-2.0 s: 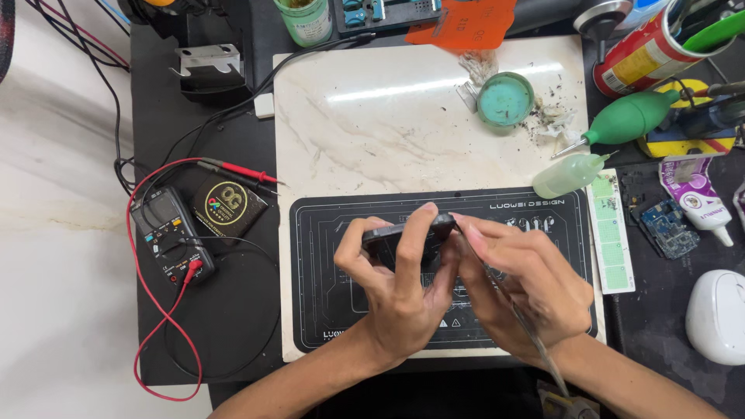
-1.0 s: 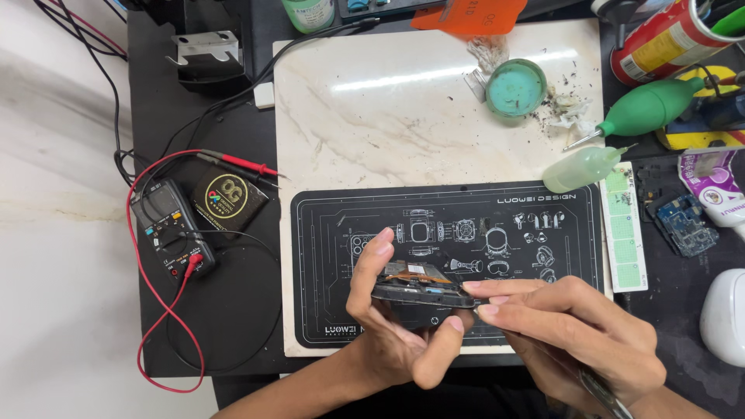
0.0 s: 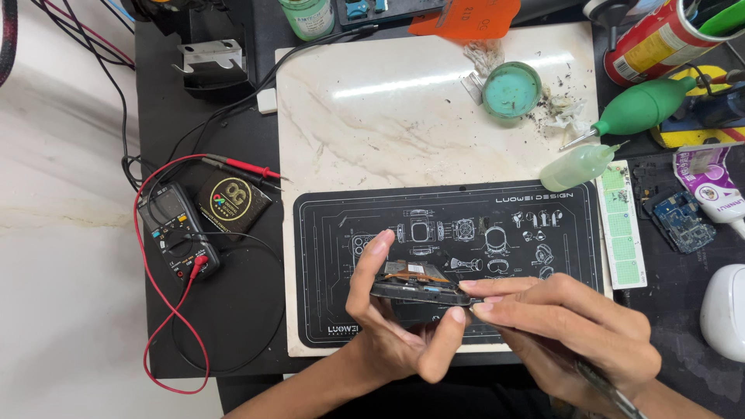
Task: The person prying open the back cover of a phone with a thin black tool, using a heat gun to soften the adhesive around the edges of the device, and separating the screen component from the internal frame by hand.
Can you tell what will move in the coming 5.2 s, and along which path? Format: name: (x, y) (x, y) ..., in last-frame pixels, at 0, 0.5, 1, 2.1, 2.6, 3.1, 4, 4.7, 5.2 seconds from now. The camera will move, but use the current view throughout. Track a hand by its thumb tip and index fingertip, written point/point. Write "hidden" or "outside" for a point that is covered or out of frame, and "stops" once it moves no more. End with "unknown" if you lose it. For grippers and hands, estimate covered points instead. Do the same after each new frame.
black smartphone: (419, 294) (422, 289) (422, 291) (424, 257) (441, 231) (435, 231) (440, 230) (433, 252) (438, 241)
thin black pry tool: (582, 367) (572, 386) (553, 370) (596, 304) (571, 239) (547, 216) (529, 198) (517, 192) (520, 193)
left hand: (450, 288)/(461, 319) (490, 299)/(455, 307) (490, 305)/(453, 309) (469, 268)/(389, 210) (446, 269)/(426, 181) (437, 269)/(438, 182) (443, 271)/(445, 182) (434, 294)/(426, 214) (416, 261)/(443, 202)
right hand: (489, 313)/(489, 296) (485, 334)/(496, 317) (494, 326)/(511, 314) (508, 281)/(513, 260) (503, 232)/(510, 235) (490, 228)/(493, 229) (503, 222)/(498, 226) (495, 217)/(489, 217) (499, 225)/(492, 212)

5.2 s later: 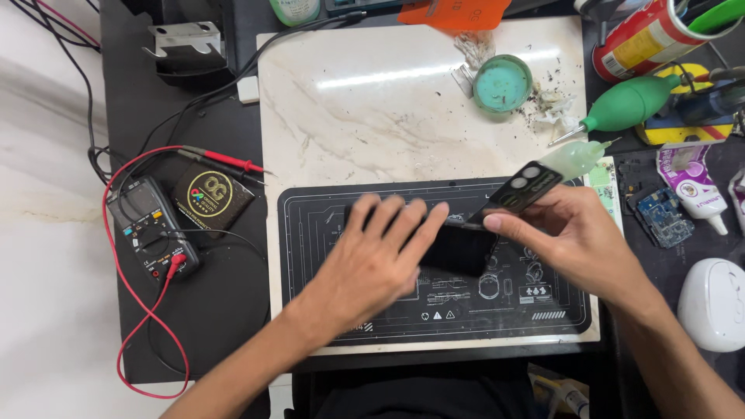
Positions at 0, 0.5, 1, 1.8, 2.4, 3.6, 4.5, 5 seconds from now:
black smartphone: (433, 243) (421, 234) (431, 238) (430, 236) (430, 237) (462, 200) (416, 182) (420, 178)
thin black pry tool: (514, 196) (520, 225) (508, 225) (492, 209) (525, 232) (595, 156) (563, 220) (548, 262)
left hand: (409, 263)/(439, 204) (445, 295)/(386, 187) (477, 298)/(415, 190) (476, 293)/(411, 197) (481, 288)/(410, 196) (485, 240)/(453, 154) (476, 230)/(457, 172) (424, 210)/(454, 174)
right hand: (493, 227)/(486, 214) (493, 254)/(490, 236) (478, 252)/(476, 244) (462, 229)/(461, 219) (491, 256)/(489, 253) (534, 187)/(534, 175) (503, 212)/(511, 190) (483, 224)/(492, 201)

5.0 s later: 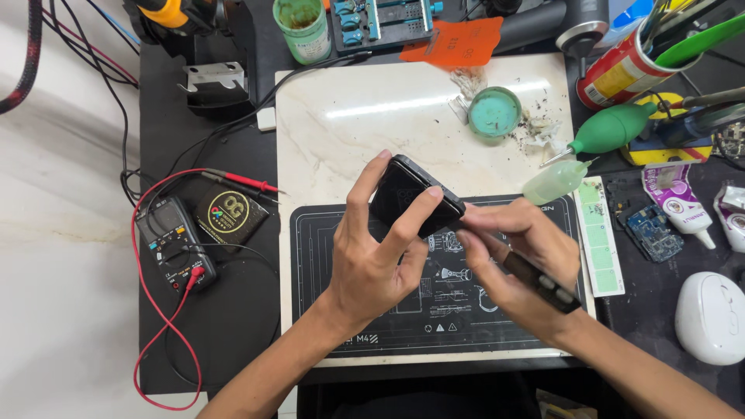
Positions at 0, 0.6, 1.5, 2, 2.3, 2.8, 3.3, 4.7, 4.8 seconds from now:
black smartphone: (410, 198) (410, 198) (409, 199) (410, 199) (413, 199) (441, 216) (420, 239) (415, 239) (413, 237)
thin black pry tool: (524, 270) (500, 284) (480, 282) (473, 281) (524, 267) (527, 271) (527, 271) (530, 264) (535, 265)
left hand: (416, 227)/(436, 193) (418, 224)/(436, 195) (406, 226)/(431, 196) (409, 229)/(429, 198) (458, 245)/(437, 200) (461, 257)/(487, 228) (468, 280)/(494, 268) (459, 281)/(505, 268) (466, 284)/(510, 260)
right hand: (467, 238)/(474, 218) (451, 250)/(465, 240) (440, 249)/(448, 238) (438, 255)/(445, 246) (485, 268)/(488, 244) (552, 281)/(576, 236) (493, 298)/(507, 220) (522, 290)/(533, 245) (522, 294)/(531, 244)

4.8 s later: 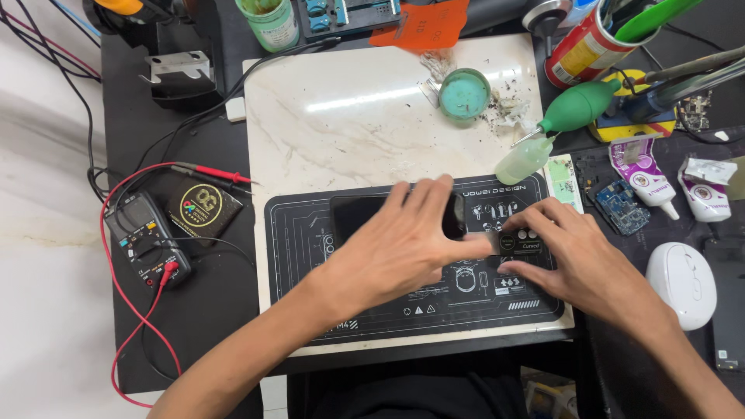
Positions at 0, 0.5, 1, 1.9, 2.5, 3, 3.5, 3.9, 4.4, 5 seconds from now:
black smartphone: (390, 219) (405, 204) (410, 203) (393, 222) (391, 222) (396, 225) (426, 231) (402, 231) (401, 232) (409, 232)
thin black pry tool: (512, 243) (501, 241) (498, 243) (489, 246) (489, 246) (489, 246) hidden hidden hidden hidden
left hand: (444, 264)/(485, 237) (416, 256)/(452, 226) (423, 260)/(457, 226) (442, 247)/(478, 217) (438, 252)/(481, 214) (447, 260)/(472, 207) (412, 272)/(418, 217) (173, 355)/(145, 320) (84, 400)/(43, 376) (122, 303)/(80, 285)
right hand: (500, 272)/(507, 223) (536, 257)/(531, 208) (511, 269)/(512, 232) (462, 269)/(467, 183) (465, 271)/(455, 182) (449, 276)/(452, 184) (447, 268)/(443, 190) (443, 272)/(441, 194) (442, 277)/(444, 197) (454, 275)/(451, 200)

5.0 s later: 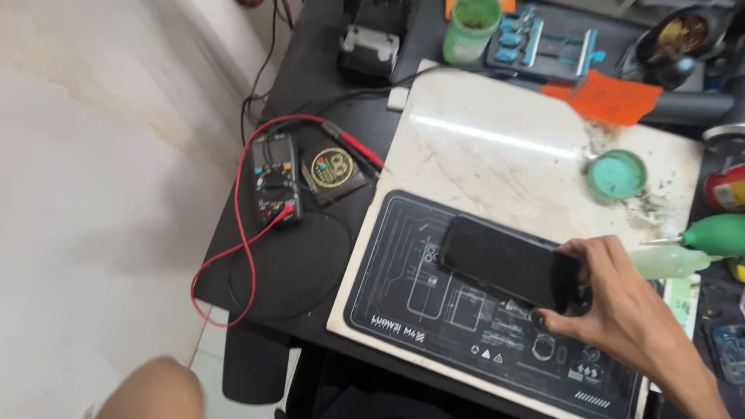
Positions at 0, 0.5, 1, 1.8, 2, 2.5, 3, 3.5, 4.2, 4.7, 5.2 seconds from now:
black and orange heat gun: hidden outside outside (452, 135) (416, 127) (451, 187) (471, 156) (422, 132) (480, 149) (423, 137) (430, 184)
left hand: (320, 213)/(303, 184) outside outside (500, 186)/(493, 148) (463, 177)/(455, 137) (486, 239)/(491, 202) (514, 205)/(513, 166) (467, 175)/(460, 136) (522, 199)/(523, 160) (471, 182)/(465, 141) (468, 232)/(470, 196)
right hand: (542, 321)/(565, 250) (539, 320)/(562, 254) (543, 311)/(567, 245) (537, 300)/(565, 233) stops

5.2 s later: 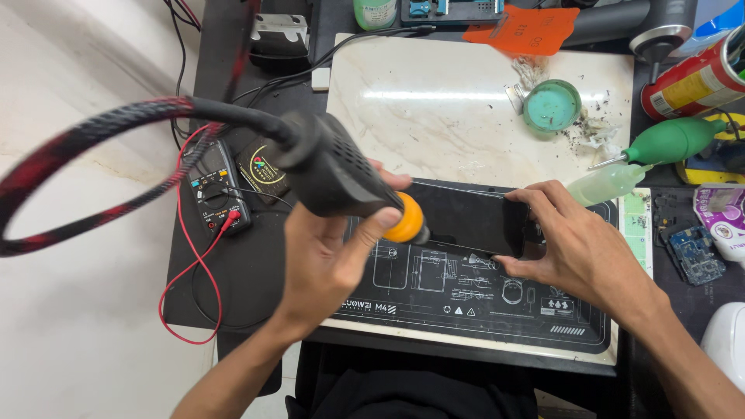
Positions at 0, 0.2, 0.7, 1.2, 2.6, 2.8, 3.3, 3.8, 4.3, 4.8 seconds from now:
black and orange heat gun: (343, 175) (386, 184) (347, 175) (340, 121) (408, 146) (405, 140) (292, 139) (388, 161) (302, 154) (345, 185)
left hand: (393, 217)/(387, 179) (427, 229)/(425, 192) (398, 215)/(388, 173) (394, 160)/(377, 117) (452, 186)/(443, 145) (450, 185)/(441, 142) (355, 168)/(332, 127) (433, 203)/(427, 162) (358, 187)/(338, 147) (395, 224)/(387, 187)

